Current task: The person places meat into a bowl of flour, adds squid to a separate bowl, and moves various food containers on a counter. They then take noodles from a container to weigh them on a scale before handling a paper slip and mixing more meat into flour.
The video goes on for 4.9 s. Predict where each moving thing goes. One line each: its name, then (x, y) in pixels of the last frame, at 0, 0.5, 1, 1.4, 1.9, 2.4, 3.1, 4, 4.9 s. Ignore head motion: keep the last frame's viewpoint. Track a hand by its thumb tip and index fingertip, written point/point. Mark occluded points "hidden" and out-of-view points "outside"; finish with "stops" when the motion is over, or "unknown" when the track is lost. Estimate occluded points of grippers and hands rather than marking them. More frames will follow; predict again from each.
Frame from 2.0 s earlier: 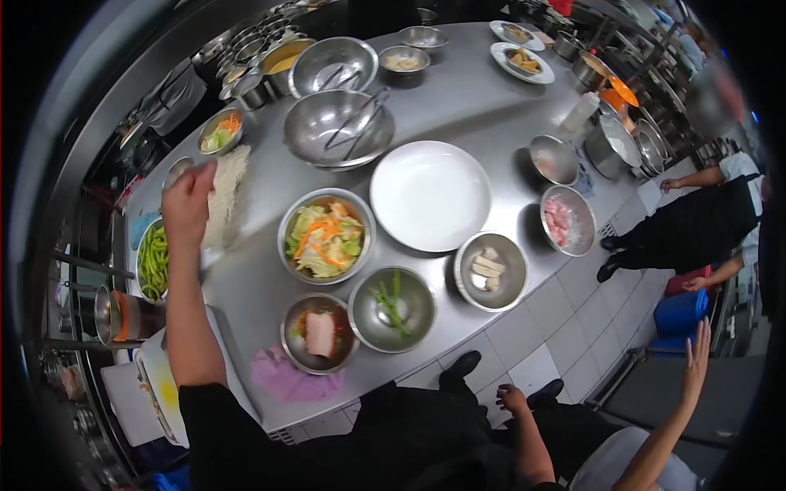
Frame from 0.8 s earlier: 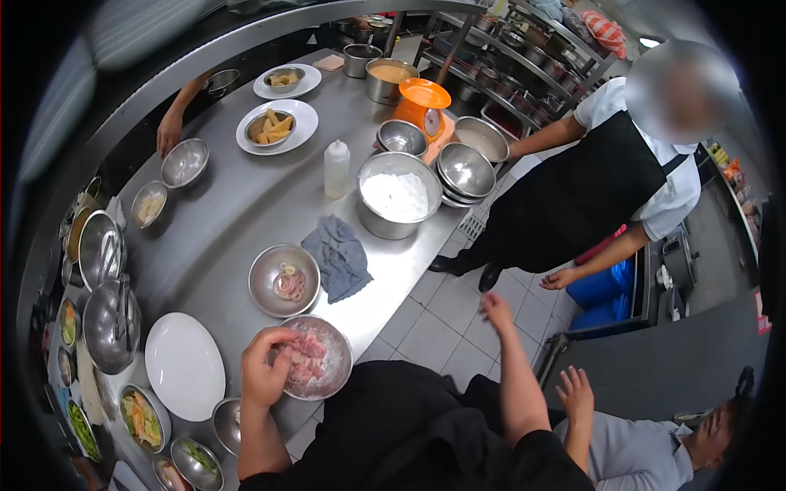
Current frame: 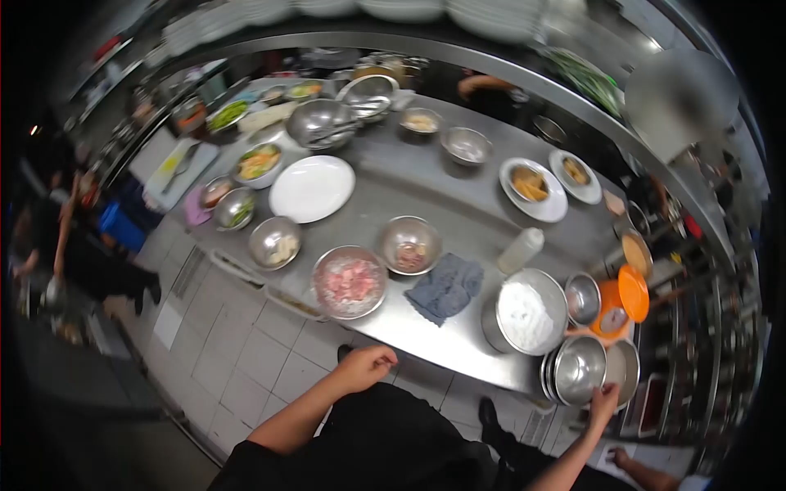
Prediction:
small steel bowl: (580, 369) (592, 367) (588, 367) (586, 379) (398, 427) (426, 436) (486, 410) (511, 419) (523, 420)
left hand: (385, 362)/(390, 356) (307, 424)/(304, 424) (317, 404)/(319, 405) (296, 389)/(295, 390) (387, 411)/(394, 400) (411, 441)/(406, 434) (478, 407)/(473, 399) (497, 409)/(491, 404) (515, 403)/(510, 400)
right hand: (597, 387)/(605, 384) (621, 375)/(624, 379) (603, 391)/(608, 394) (595, 401)/(596, 406) (430, 433)/(438, 431) (519, 363)/(526, 357) (551, 346)/(558, 339) (529, 376)/(535, 368) (535, 424)/(544, 412)

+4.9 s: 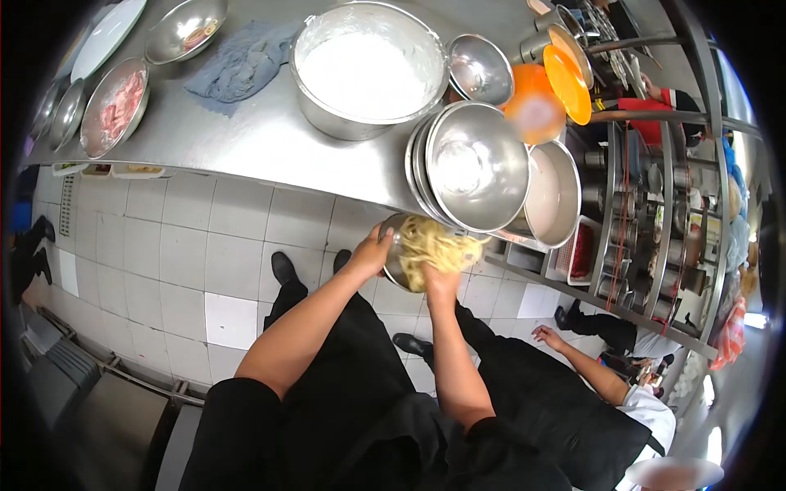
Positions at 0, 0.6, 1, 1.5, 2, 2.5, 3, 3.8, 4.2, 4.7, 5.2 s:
small steel bowl: (408, 252) (389, 281) (403, 256) (408, 251) (393, 341) (613, 116) (584, 85) (626, 85) (626, 85) (611, 85) (582, 84)
portion of yellow noodles: (436, 249) (392, 273) (404, 256) (406, 244) (398, 349) (638, 123) (686, 88) (650, 83) (617, 78) (601, 80) (580, 82)
left hand: (391, 227)/(386, 223) (377, 247)/(380, 242) (383, 228)/(385, 225) (389, 219)/(393, 214) (398, 292)/(405, 285) (593, 62)/(580, 64) (571, 44)/(553, 45) (648, 76)/(649, 85) (644, 12)/(648, 26) outside (404, 232)/(401, 226)
right hand: (424, 260)/(437, 241) (438, 210)/(415, 214) (436, 264)/(433, 267) (407, 258)/(413, 242) (460, 280)/(432, 268) (644, 131)/(645, 123) (719, 98)/(716, 93) (670, 87)/(668, 83) (613, 73)/(609, 63) (593, 77)/(593, 62) (596, 109)/(592, 117)

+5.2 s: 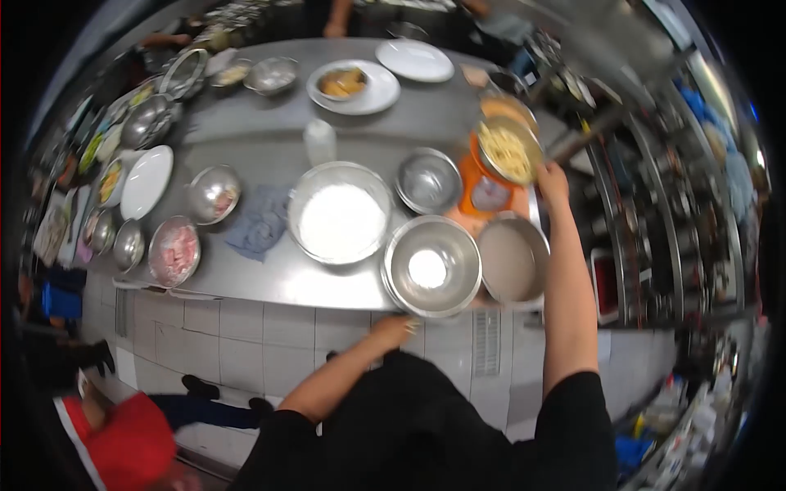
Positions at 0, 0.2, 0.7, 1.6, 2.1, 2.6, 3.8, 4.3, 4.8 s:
small steel bowl: (508, 151) (508, 148) (310, 219) (87, 181) (92, 170) stops
portion of yellow noodles: (505, 151) (505, 152) (326, 222) (89, 183) (91, 171) stops
left hand: (412, 325)/(411, 321) (423, 308)/(417, 302) (262, 334)/(262, 329) (127, 356)/(132, 360) (118, 340)/(122, 343) (57, 224)/(60, 224) unknown
right hand: (537, 161)/(538, 169) (537, 156)/(537, 160) (373, 187)/(381, 193) (85, 177)/(88, 178) (83, 183)/(82, 186) (84, 235)/(88, 237) (258, 279)/(260, 272) (257, 277)/(258, 273) unknown

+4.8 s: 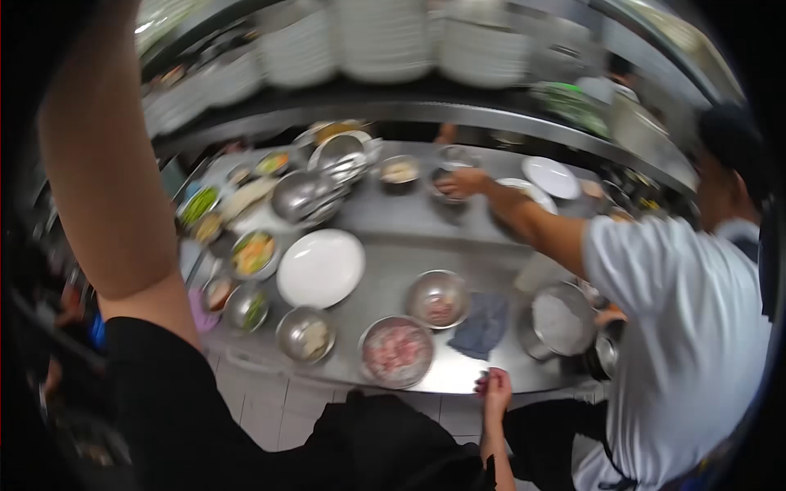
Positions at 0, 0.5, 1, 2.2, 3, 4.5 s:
small steel bowl: (208, 227) (208, 227) (208, 227) (228, 211) (235, 211) (235, 211)
portion of yellow noodles: (208, 227) (208, 227) (208, 227) (230, 214) stops
white paper tub: (284, 66) (214, 199) (247, 198) (262, 185) stops
steel bowl of dark sauce: (156, 204) (156, 204) (156, 204) (156, 204) (156, 204) (164, 218)

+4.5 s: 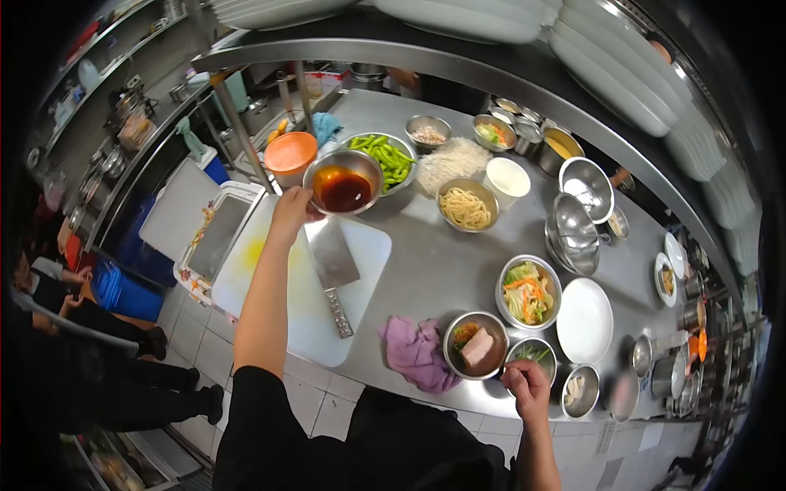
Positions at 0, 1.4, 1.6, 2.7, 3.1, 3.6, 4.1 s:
steel bowl of dark sauce: (343, 183) (649, 281) (646, 271) (646, 259) stops
steel bowl of floured meat: (621, 395) (621, 395) (621, 395) (621, 395) (624, 394) (654, 375) (665, 387)
left hand: (307, 186)/(313, 193) (646, 278)/(642, 281) (643, 270)/(640, 273) (642, 394)/(633, 391) (614, 408)/(609, 411) (650, 365)/(644, 371) (664, 379)/(659, 381)
right hand: (513, 368)/(509, 366) (630, 465)/(627, 464) (637, 457)/(634, 456) (656, 392)/(651, 389) (646, 386)/(641, 392) (680, 384)/(679, 379) (661, 383)/(657, 379)

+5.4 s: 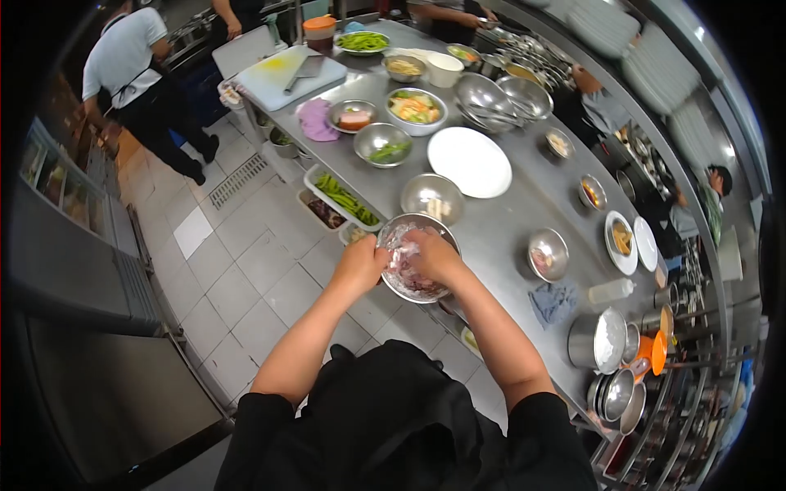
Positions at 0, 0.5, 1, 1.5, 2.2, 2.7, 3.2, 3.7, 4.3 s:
steel bowl of floured meat: (418, 258) (338, 190) (358, 82) (358, 73) (377, 62) stops
steel bowl of pale food strips: (432, 200) (432, 200) (432, 200) (432, 200) (432, 200) (449, 216) (547, 174) (539, 137) (539, 137)
left hand: (381, 246)/(375, 251) (303, 182)/(305, 190) (324, 75)/(322, 83) (340, 68)/(338, 74) (363, 51)/(366, 62) (431, 207)/(437, 206) (536, 171)/(536, 178) (437, 111)/(438, 113) (359, 112)/(357, 105)
right hand: (409, 264)/(405, 240) (336, 205)/(329, 188) (357, 73)/(354, 60) (404, 107)/(410, 107) (455, 208)/(464, 211) (499, 339)/(505, 335) (539, 385)/(542, 383) (573, 349)/(575, 348) (583, 285)/(584, 282)

